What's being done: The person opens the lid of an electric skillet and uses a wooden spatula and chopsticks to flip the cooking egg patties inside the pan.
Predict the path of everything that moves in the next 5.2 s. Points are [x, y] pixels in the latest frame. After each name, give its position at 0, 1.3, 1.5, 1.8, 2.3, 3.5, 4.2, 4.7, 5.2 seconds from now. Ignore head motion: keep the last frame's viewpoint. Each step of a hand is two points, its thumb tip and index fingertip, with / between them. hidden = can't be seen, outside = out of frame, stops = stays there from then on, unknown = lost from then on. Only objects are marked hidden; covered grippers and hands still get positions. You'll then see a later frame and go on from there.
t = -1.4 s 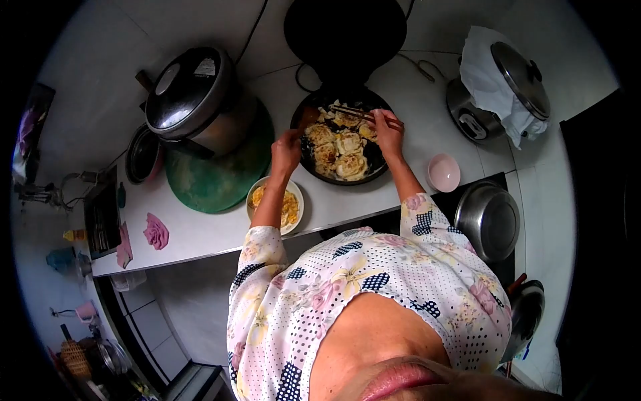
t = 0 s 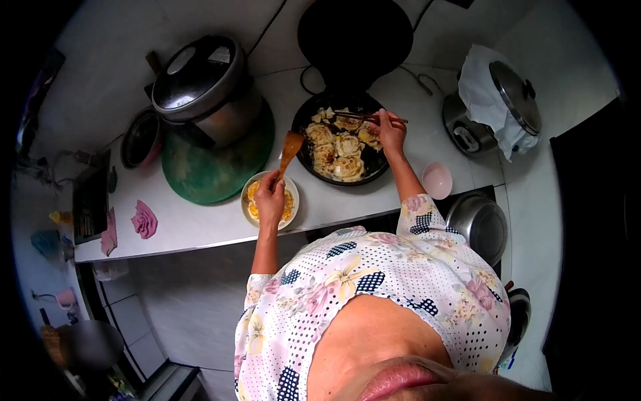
wooden spatula: [288, 152] [301, 154] [321, 138] [324, 129] [347, 115] [309, 140] [327, 131] [327, 151] [327, 154]
pair of brown chopsticks: [371, 117] [391, 141] [387, 139] [388, 142] [404, 135] [377, 136] [379, 143] [394, 154] [398, 157]
left hand: [282, 181]/[277, 171] [292, 182]/[288, 173] [309, 164]/[307, 152] [322, 139]/[327, 127] [338, 137]/[344, 123] [299, 148]/[300, 146] [313, 147]/[313, 140] [310, 165]/[309, 160] [308, 169]/[308, 164]
right hand: [381, 110]/[375, 113] [402, 137]/[400, 134] [396, 134]/[393, 131] [398, 137]/[394, 136] [407, 131]/[404, 128] [385, 132]/[381, 128] [392, 139]/[387, 136] [406, 150]/[401, 147] [408, 152]/[404, 149]

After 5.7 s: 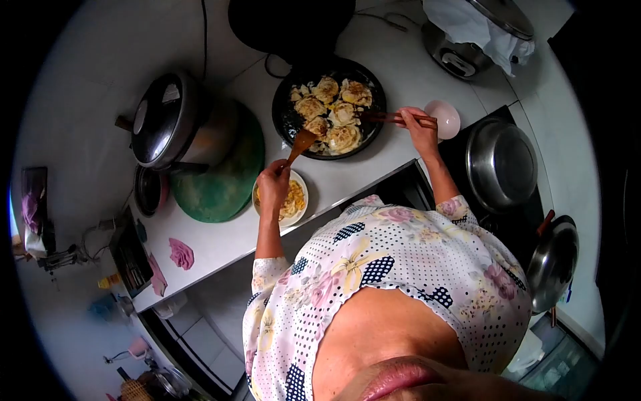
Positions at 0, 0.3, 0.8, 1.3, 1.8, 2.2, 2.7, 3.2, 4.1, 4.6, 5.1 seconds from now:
wooden spatula: [299, 145] [308, 158] [319, 152] [332, 148] [324, 145] [324, 151] [307, 154] [327, 119] [330, 136] [335, 123] [333, 122]
pair of brown chopsticks: [397, 118] [412, 126] [408, 126] [397, 133] [414, 129] [417, 130] [392, 131] [396, 116] [387, 112] [401, 90] [390, 106]
fried egg patty: [356, 93] [356, 93] [356, 93] [356, 93] [356, 93] [356, 93] [356, 93] [356, 93] [356, 93] [356, 93] [348, 106]
fried egg patty: [343, 113] [343, 113] [343, 113] [343, 113] [343, 113] [343, 113] [343, 113] [343, 113] [338, 122] [340, 126] [332, 136]
fried egg patty: [343, 138] [343, 138] [343, 138] [351, 132] [355, 133] [355, 133] [336, 139] [323, 150] stops
left hand: [285, 168]/[284, 163] [291, 174]/[291, 168] [301, 166]/[302, 160] [320, 161]/[321, 155] [310, 170]/[313, 160] [310, 171]/[309, 163] [299, 173]/[297, 167] [321, 137]/[324, 128] [320, 160]/[317, 154] [323, 138]/[320, 134] [325, 132]/[322, 129]
right hand: [406, 111]/[400, 109] [408, 118]/[404, 116] [405, 121]/[404, 118] [394, 129]/[393, 125] [411, 122]/[408, 120] [407, 123]/[404, 121] [396, 123]/[391, 120] [404, 104]/[399, 104] [395, 104]/[389, 103] [401, 87]/[398, 82] [389, 106]/[386, 101]

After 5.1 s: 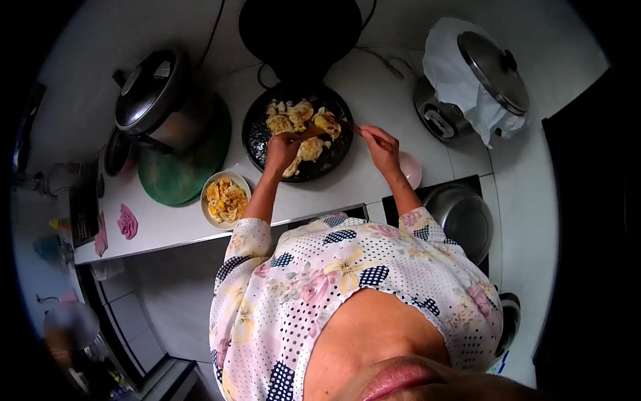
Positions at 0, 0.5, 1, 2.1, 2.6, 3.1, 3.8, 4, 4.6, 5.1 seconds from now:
wooden spatula: [307, 134] [290, 141] [283, 145] [259, 168] [252, 157] [266, 135] [278, 140] [277, 140] [272, 143] [237, 148]
pair of brown chopsticks: [367, 134] [351, 146] [364, 134] [322, 131] [340, 112] [334, 120] [351, 116] [334, 123] [343, 126] [320, 123]
fried egg patty: [301, 112] [301, 112] [301, 112] [301, 112] [301, 112] [272, 120] [290, 127] [289, 126] [294, 120] [294, 120]
fried egg patty: [327, 124] [302, 127] [310, 129] [314, 133] stops
left hand: [297, 141]/[296, 137] [276, 160]/[278, 153] [272, 159]/[270, 153] [249, 188]/[247, 184] [245, 181]/[242, 174] [265, 150]/[264, 137] [274, 154]/[274, 146] [274, 154]/[273, 146] [264, 166]/[265, 155] [234, 169]/[232, 162]
right hand: [366, 133]/[364, 129] [356, 142]/[352, 138] [367, 130]/[366, 126] [320, 123]/[317, 120] [343, 104]/[341, 102] [339, 110]/[336, 108] [350, 109]/[347, 107] [341, 113]/[338, 111] [350, 118]/[348, 116] [328, 115]/[328, 112]

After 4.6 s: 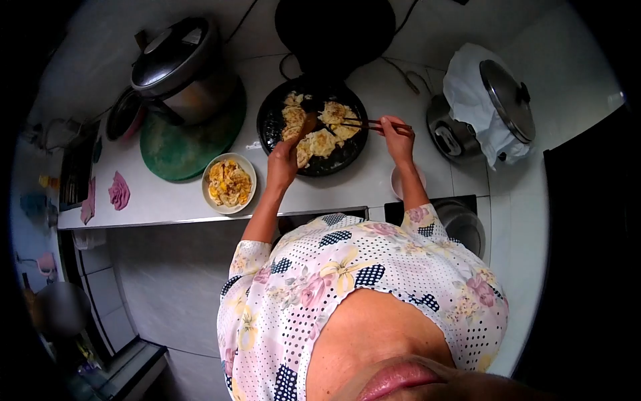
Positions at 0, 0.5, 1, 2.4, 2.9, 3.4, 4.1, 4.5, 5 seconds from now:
wooden spatula: [306, 128] [266, 128] [279, 124] [276, 116] [272, 113] [265, 129] [285, 99] [272, 110] [289, 100]
pair of brown chopsticks: [376, 124] [355, 118] [339, 110] [343, 112] [364, 116] [352, 97] [338, 106] [361, 106] [350, 106]
left hand: [293, 149]/[296, 139] [259, 148]/[258, 141] [266, 133]/[268, 130] [267, 129]/[265, 124] [262, 128]/[261, 122] [252, 141]/[250, 137] [271, 119]/[272, 111] [263, 126]/[263, 119] [276, 118]/[274, 112]
right hand: [384, 118]/[381, 117] [365, 112]/[364, 110] [341, 108]/[339, 105] [357, 105]/[352, 105] [380, 113]/[375, 111] [343, 92]/[342, 90] [350, 99]/[345, 98] [364, 100]/[360, 98] [361, 100]/[356, 98]

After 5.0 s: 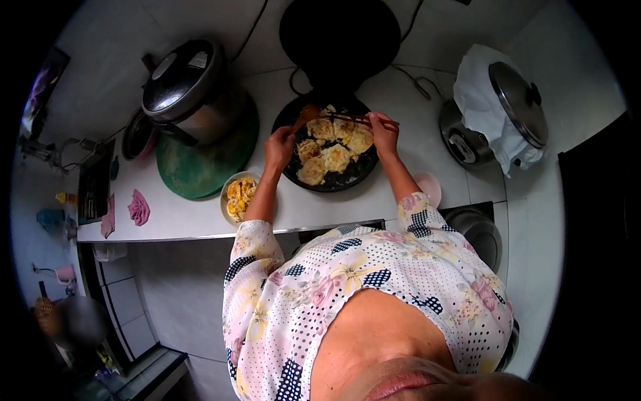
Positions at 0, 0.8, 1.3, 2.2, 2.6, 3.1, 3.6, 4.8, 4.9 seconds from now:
wooden spatula: [303, 117] [306, 116] [304, 115] [305, 115] [308, 115] [297, 122] [318, 113] [296, 123] [296, 124]
pair of brown chopsticks: [363, 120] [359, 120] [368, 111] [365, 110] [386, 122] [366, 115] stops
left hand: [292, 136]/[290, 129] [293, 133]/[292, 125] [293, 131]/[293, 124] [292, 129]/[291, 123] [297, 128]/[297, 122] [287, 133]/[287, 128] [305, 127]/[305, 120] [285, 137]/[285, 131] [286, 138]/[285, 131]
right hand: [373, 114]/[368, 112] [362, 113]/[358, 110] [369, 106]/[366, 103] [362, 106]/[360, 103] [383, 116]/[381, 112] [368, 110]/[365, 107] stops

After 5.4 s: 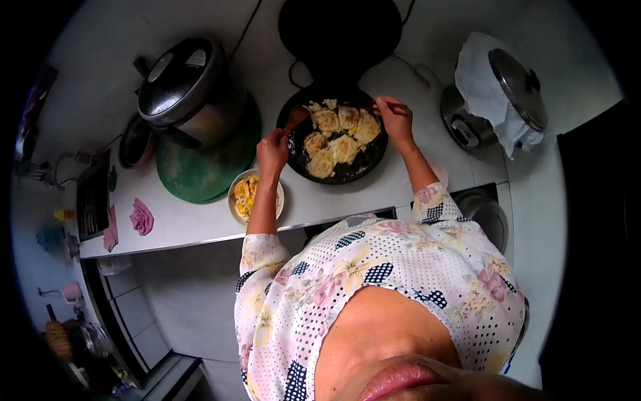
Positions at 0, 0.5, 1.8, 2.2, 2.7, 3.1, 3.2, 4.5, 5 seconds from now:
wooden spatula: [293, 120] [319, 144] [289, 144] [297, 141] [325, 153] [340, 163] [340, 155] [314, 168] [300, 165]
pair of brown chopsticks: [386, 106] [403, 152] [363, 164] [377, 166] [384, 170] [397, 180] [392, 171] [399, 165] [368, 152]
fried egg patty: [316, 143] [337, 135] [319, 126] [340, 135] [387, 141] stops
fried egg patty: [322, 163] [322, 163] [322, 163] [322, 163] [322, 163] [366, 158] [364, 152] [321, 146] [321, 146]
left hand: [285, 138]/[282, 132] [298, 160]/[299, 154] [279, 166]/[278, 159] [283, 161]/[282, 155] [308, 169]/[309, 163] [322, 171]/[323, 166] [323, 167]/[324, 162] [296, 181]/[295, 177] [287, 185]/[284, 180]
right hand: [379, 101]/[376, 98] [411, 147]/[407, 144] [371, 162]/[367, 159] [384, 164]/[380, 161] [393, 169]/[390, 166] [397, 172]/[394, 170] [395, 168]/[392, 166] [401, 163]/[399, 160] [377, 149]/[373, 147]

